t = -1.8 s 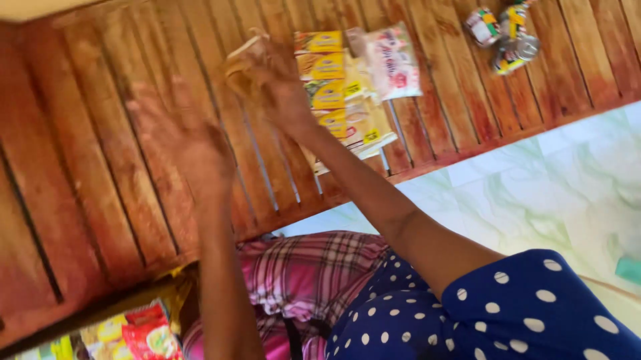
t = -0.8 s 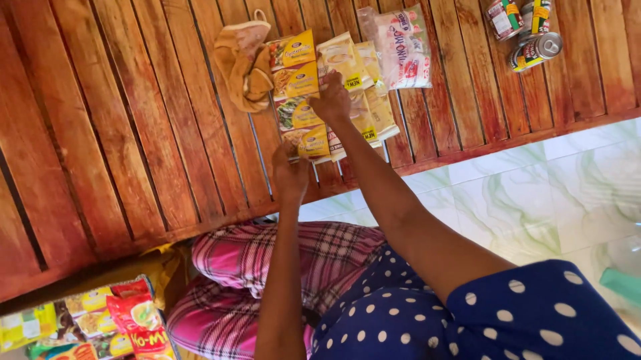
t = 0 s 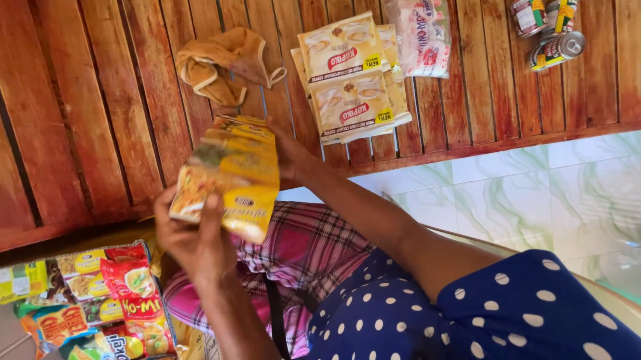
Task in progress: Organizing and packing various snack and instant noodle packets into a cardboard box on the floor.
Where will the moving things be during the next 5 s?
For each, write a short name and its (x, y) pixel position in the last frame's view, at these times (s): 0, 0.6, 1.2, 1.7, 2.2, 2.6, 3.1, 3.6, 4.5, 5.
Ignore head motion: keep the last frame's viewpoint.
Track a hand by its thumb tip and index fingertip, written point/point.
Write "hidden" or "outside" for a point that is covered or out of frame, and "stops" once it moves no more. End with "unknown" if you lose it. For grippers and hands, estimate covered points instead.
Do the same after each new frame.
long strip of yellow seasoning sachets: (232, 172) (197, 130) (270, 47) (275, 44) (251, 47) (245, 88) (255, 44) (248, 75) (196, 128) (209, 103)
tan wiping cloth: (224, 65) (224, 65) (224, 65) (175, 31) (186, 167) (242, 53) (186, 149) (208, 40) (220, 45) (192, 90)
left hand: (214, 196)/(183, 187) (204, 251)/(191, 239) (260, 158)/(225, 134) (253, 170)/(237, 166) (219, 162)/(210, 161) (217, 164)/(220, 164) (215, 165)/(219, 159) (210, 166)/(216, 163) (129, 240)/(131, 233) (195, 141)/(177, 125)
right hand: (267, 118)/(239, 128) (206, 25)/(208, 2) unknown

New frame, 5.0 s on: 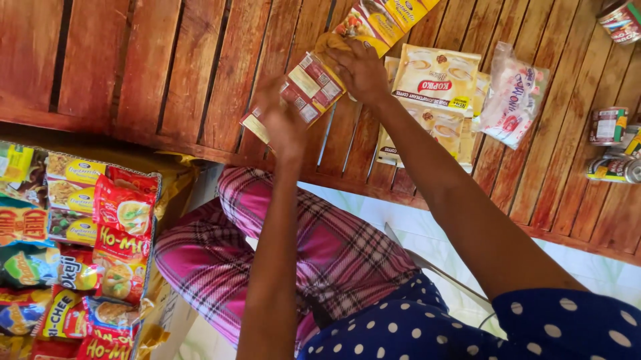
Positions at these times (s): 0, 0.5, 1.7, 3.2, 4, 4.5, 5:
long strip of yellow seasoning sachets: (329, 70) (347, 59) (344, 54) (322, 72) (315, 73) (321, 76) (305, 75)
tan wiping cloth: (339, 50) (270, 112) (368, 23) (357, 32) (344, 33) (250, 114) (399, 6)
left hand: (286, 97)/(281, 77) (273, 123)/(247, 111) (281, 124)/(260, 115) (206, 123)/(201, 117) (209, 125)/(195, 126) (211, 131)/(182, 132) (187, 124)/(175, 118)
right hand: (338, 66)/(328, 47) (275, 123)/(259, 114) (374, 42)/(369, 27) (351, 46)/(343, 34) (340, 47)/(339, 35) (250, 121)/(240, 115) (393, 27)/(391, 13)

